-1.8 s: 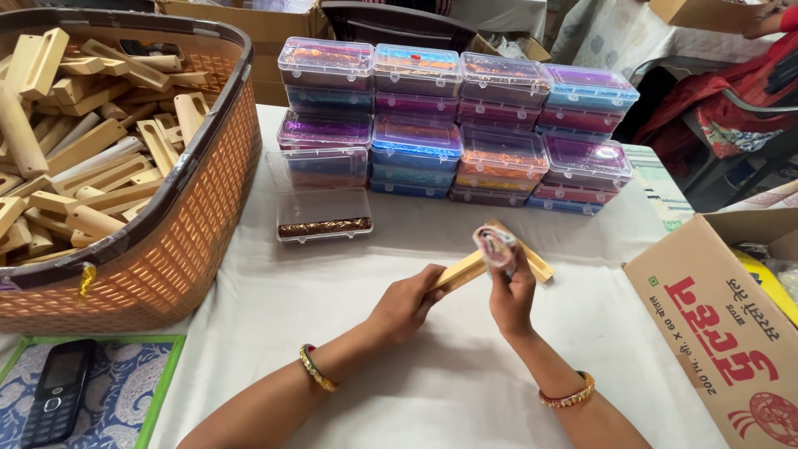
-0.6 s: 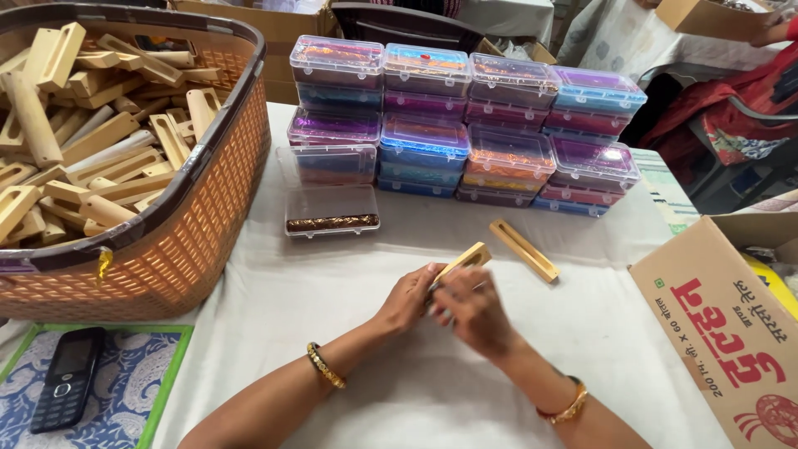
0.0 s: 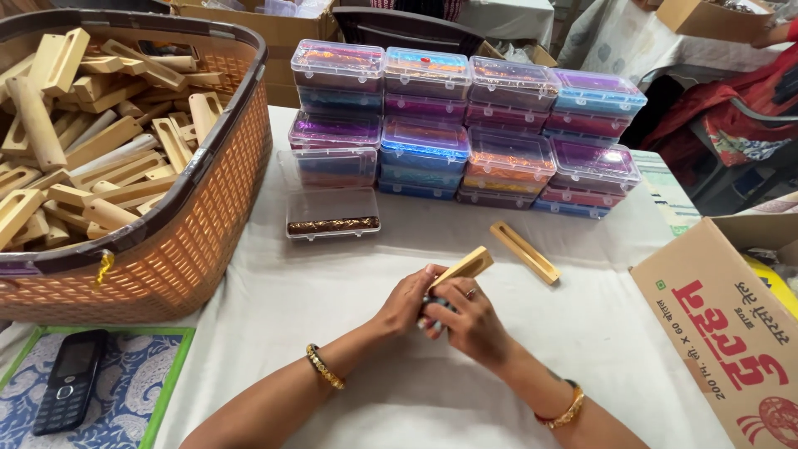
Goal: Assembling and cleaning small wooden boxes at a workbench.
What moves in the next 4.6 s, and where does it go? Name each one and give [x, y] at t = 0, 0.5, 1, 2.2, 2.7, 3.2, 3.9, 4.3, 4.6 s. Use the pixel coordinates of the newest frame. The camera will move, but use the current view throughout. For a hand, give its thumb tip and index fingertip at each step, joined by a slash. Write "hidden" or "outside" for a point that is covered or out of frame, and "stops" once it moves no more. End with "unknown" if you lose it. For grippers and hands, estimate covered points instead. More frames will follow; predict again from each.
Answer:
rolled floral cloth: [438, 308] [437, 314] [466, 273] [463, 266] [471, 258] [482, 249] [488, 249] [436, 289] [484, 266]
left hand: [431, 265]/[454, 276] [434, 266]/[456, 284] [431, 264]/[451, 279] [430, 275]/[428, 271] [419, 297]/[419, 275] [428, 287]/[421, 278] [427, 283]/[426, 273] [429, 297]/[424, 277] [431, 305]/[427, 282]
right hand: [431, 315]/[433, 308] [431, 318]/[435, 308] [474, 277]/[464, 265] [480, 272]/[459, 253] [491, 268]/[469, 249] [500, 262]/[478, 240] [507, 256]/[494, 241] [455, 289]/[438, 280] [481, 267]/[481, 261]

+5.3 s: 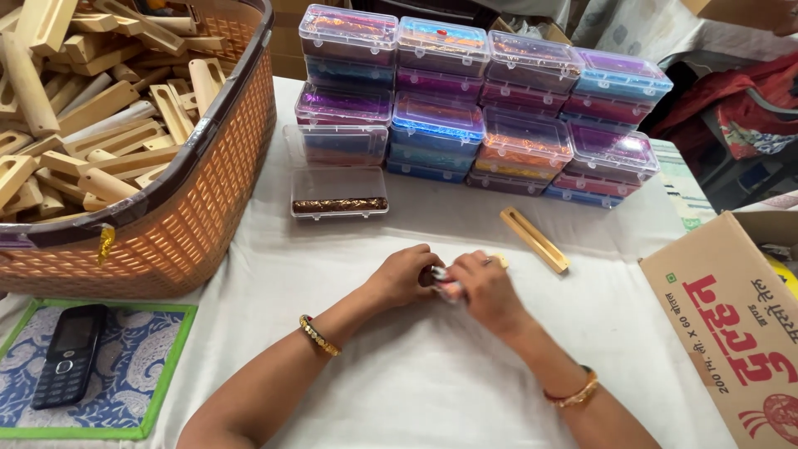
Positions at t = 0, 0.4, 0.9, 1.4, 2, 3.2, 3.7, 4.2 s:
grooved wooden box half: [466, 271] [458, 275] [459, 275] [466, 257] [479, 258] [460, 265] [451, 266] [457, 262]
rolled floral cloth: [448, 283] [478, 269] [477, 268] [445, 276] [527, 243] [442, 268] [478, 258] [502, 240]
left hand: [438, 292]/[438, 270] [438, 292]/[439, 270] [439, 291]/[441, 270] [433, 270]/[429, 264] [441, 275]/[450, 258] [432, 270]/[436, 239] [432, 277]/[436, 242] [436, 281]/[438, 246]
right hand: [458, 281]/[454, 273] [485, 267]/[481, 261] [485, 265]/[481, 257] [452, 279]/[440, 249] [508, 244]/[506, 230] [461, 278]/[449, 254] [494, 266]/[479, 244] [498, 252]/[496, 231]

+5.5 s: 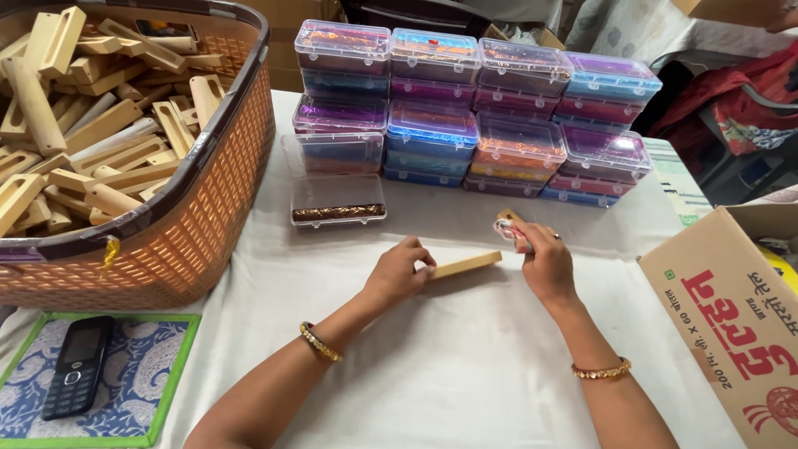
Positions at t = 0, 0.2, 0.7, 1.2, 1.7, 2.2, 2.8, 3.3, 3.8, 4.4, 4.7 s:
rolled floral cloth: [512, 232] [489, 252] [447, 279] [470, 268] [475, 268] [483, 264] [478, 267] [488, 261] [481, 263] [507, 239] [446, 269]
left hand: [434, 270]/[431, 267] [429, 256]/[426, 254] [437, 284]/[429, 271] [436, 290]/[432, 271] [438, 291]/[435, 271] [439, 291]/[436, 266] [441, 294]/[442, 250] [441, 294]/[442, 249] [440, 295]/[442, 249] [441, 279]/[437, 271] [433, 269]/[428, 267]
right hand: [520, 244]/[510, 227] [500, 251]/[490, 237] [458, 282]/[449, 267] [469, 275]/[461, 265] [479, 268]/[472, 259] [485, 266]/[478, 259] [481, 269]/[472, 262] [488, 263]/[482, 256] [486, 265]/[477, 256] [515, 246]/[503, 228] [452, 277]/[441, 252]

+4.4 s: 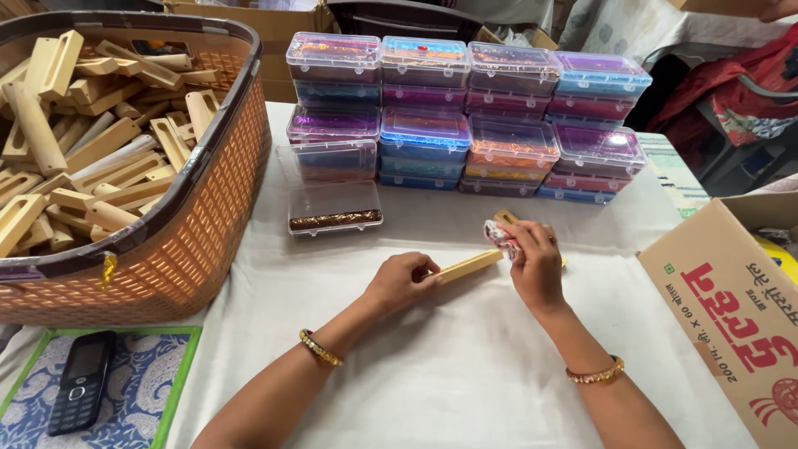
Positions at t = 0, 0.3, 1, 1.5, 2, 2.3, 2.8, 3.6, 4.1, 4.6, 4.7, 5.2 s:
grooved wooden box half: [466, 266] [466, 257] [456, 264] [441, 265] [453, 257] [460, 273] [452, 277] [423, 241] stops
grooved wooden box half: [529, 237] [529, 237] [529, 237] [529, 237] [529, 237] [529, 237] [529, 237] [522, 231] [465, 275] [452, 275] [455, 275] [457, 265]
rolled floral cloth: [503, 238] [443, 271] [482, 267] [465, 278] [478, 255] [501, 248] [481, 265] [528, 241] [506, 238] [472, 271] [484, 267] [508, 235]
left hand: [438, 281]/[435, 273] [431, 271]/[426, 269] [437, 273]/[441, 241] [458, 293]/[461, 263] [436, 274]/[443, 263] [445, 303]/[447, 275] [441, 297]/[447, 258] [412, 269]/[414, 233] [438, 287]/[434, 276] [440, 282]/[435, 267] [441, 281]/[437, 264] [442, 278]/[436, 271]
right hand: [511, 245]/[498, 228] [449, 278]/[438, 253] [476, 264]/[471, 245] [451, 286]/[446, 262] [482, 259]/[475, 240] [504, 252]/[499, 239] [482, 265]/[479, 258] [540, 251]/[539, 234] [516, 244]/[506, 224] [481, 277]/[459, 251] [492, 273]/[470, 248] [509, 247]/[499, 227]

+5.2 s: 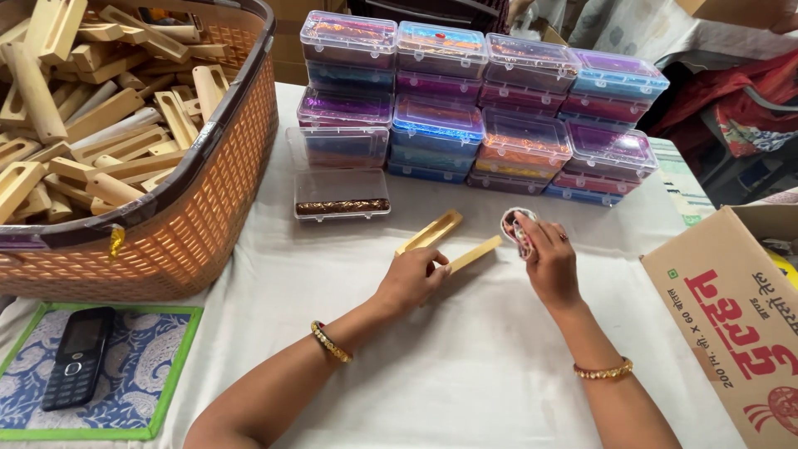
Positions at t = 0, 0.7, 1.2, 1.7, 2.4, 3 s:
grooved wooden box half: [430, 233] [430, 233] [434, 230] [464, 256] [467, 245] [461, 256]
rolled floral cloth: [519, 232] [550, 234] [561, 246] stops
left hand: [450, 272]/[444, 264] [439, 260]/[440, 254] [423, 247]/[418, 225] [438, 270]/[448, 252] [437, 247]/[438, 244] [439, 277]/[441, 249]
right hand: [519, 244]/[510, 224] [538, 249]/[543, 215] [485, 268]/[480, 243] [485, 269]/[484, 238] [488, 257]/[499, 220] [490, 266]/[491, 233]

